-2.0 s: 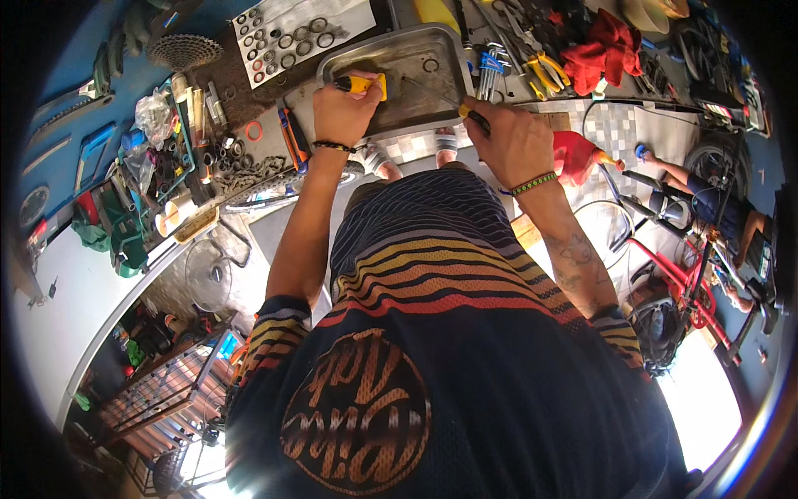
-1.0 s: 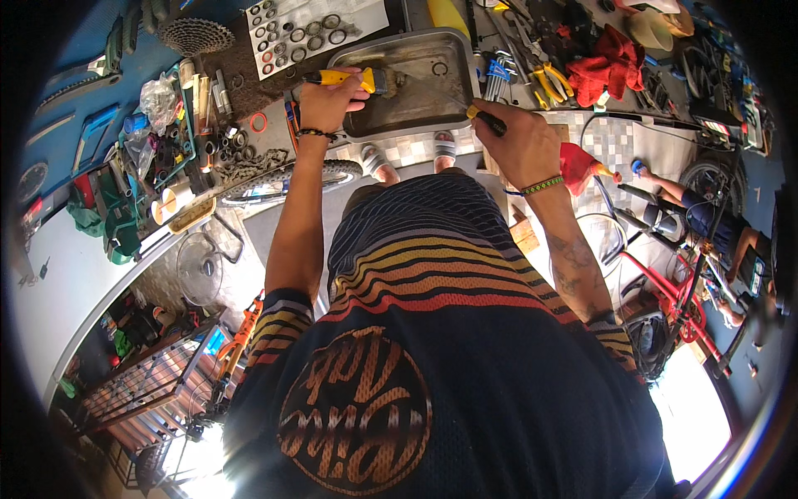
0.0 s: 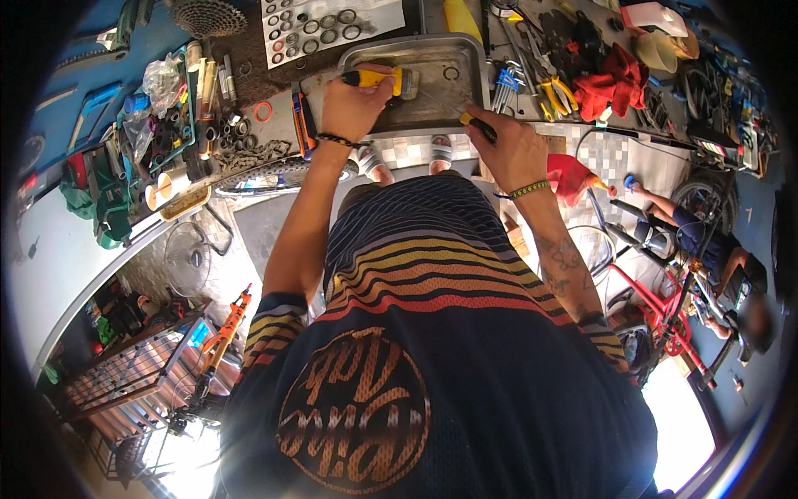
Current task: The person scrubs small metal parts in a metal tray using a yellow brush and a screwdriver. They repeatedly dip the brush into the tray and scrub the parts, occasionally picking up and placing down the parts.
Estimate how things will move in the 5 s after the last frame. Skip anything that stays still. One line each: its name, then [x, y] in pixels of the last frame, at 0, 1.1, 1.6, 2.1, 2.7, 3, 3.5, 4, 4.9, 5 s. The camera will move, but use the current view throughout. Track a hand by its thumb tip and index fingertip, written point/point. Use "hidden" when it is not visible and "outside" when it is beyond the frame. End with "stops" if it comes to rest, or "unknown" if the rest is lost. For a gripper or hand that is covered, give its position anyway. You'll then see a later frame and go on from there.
yellow brush: [380, 80] [399, 89] [402, 83] [405, 87] [417, 94] [405, 87] [398, 74] [371, 83] stops
black and yellow screwdriver: [463, 116] [488, 131] [478, 129] [472, 128] [473, 128] [471, 125] [469, 123] [475, 127] [485, 114] [483, 116]
left hand: [388, 80]/[387, 73] [411, 87]/[405, 83] [405, 86]/[407, 77] [410, 94]/[411, 83] [423, 98]/[418, 88] [411, 94]/[407, 84] [407, 83]/[401, 76] [378, 86]/[371, 75] [385, 86]/[384, 81] [383, 88]/[384, 84]
right hand: [471, 131]/[474, 113] [497, 146]/[499, 126] [487, 145]/[487, 128] [487, 143]/[487, 140] [485, 146]/[488, 147] [485, 145]/[485, 147] [487, 143]/[486, 144] [487, 138]/[484, 129] [501, 124]/[503, 111] [496, 125]/[497, 114]

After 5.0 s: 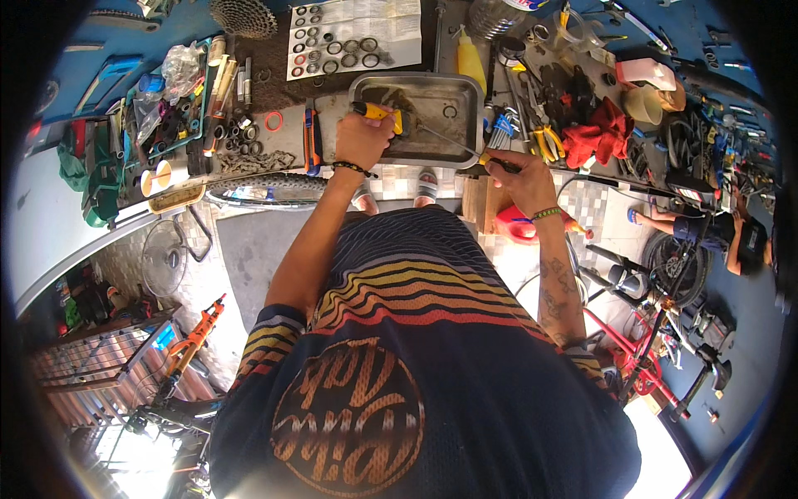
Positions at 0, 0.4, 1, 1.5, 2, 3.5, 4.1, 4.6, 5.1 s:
yellow brush: [380, 115] [360, 112] [363, 124] [376, 133] [366, 75] [363, 143] [358, 137] stops
black and yellow screwdriver: [479, 156] [467, 149] [440, 91] [424, 64] [427, 60] [391, 88] [484, 147] [508, 169] [523, 174]
small round metal part: [416, 125] [405, 116] [402, 57] [390, 58] hidden [398, 60] stops
left hand: [390, 118]/[392, 115] [368, 109]/[371, 102] [371, 122]/[373, 114] [384, 132]/[386, 125] [373, 73]/[373, 78] [338, 134]/[331, 137] [322, 86]/[308, 85] [334, 79]/[325, 82] [385, 46]/[374, 45]
right hand: [490, 165]/[491, 155] [478, 158]/[474, 147] [448, 102]/[448, 95] [433, 73]/[435, 62] [435, 61]/[443, 53] [408, 95]/[414, 81] [499, 167]/[504, 153] [517, 188]/[523, 176] [530, 195]/[536, 181]

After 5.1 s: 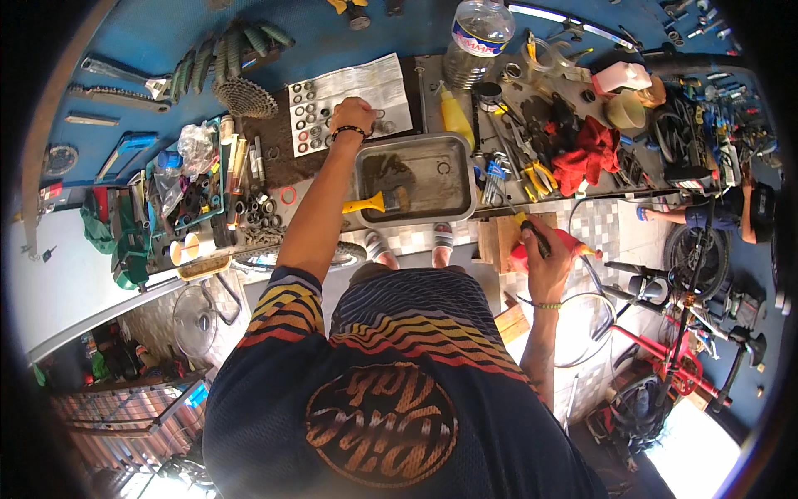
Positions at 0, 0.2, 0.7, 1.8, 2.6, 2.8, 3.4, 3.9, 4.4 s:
black and yellow screwdriver: [517, 215] [511, 211] [388, 179] [371, 210] [322, 187] [305, 182] [293, 195] stops
dark metal bearing ring: hidden hidden [208, 240] [208, 240] [208, 240] [208, 240] [208, 240] [281, 218] [451, 182]
dark metal bearing ring: hidden hidden hidden hidden hidden [283, 200] [275, 197] [309, 209] [457, 187]
left hand: [379, 112]/[369, 112] [361, 114]/[352, 114] [294, 239]/[294, 238] [288, 214]/[277, 213] [294, 203]/[291, 199] [289, 208]/[285, 206] [283, 205]/[280, 202] [304, 211]/[317, 209] [345, 207]/[325, 193]
right hand: [528, 233]/[532, 218] [522, 227]/[525, 213] [402, 189]/[403, 169] [381, 222]/[388, 206] [335, 207]/[332, 184] [316, 208]/[310, 181] [293, 217]/[297, 189] [314, 222]/[306, 187] [466, 184]/[459, 160]

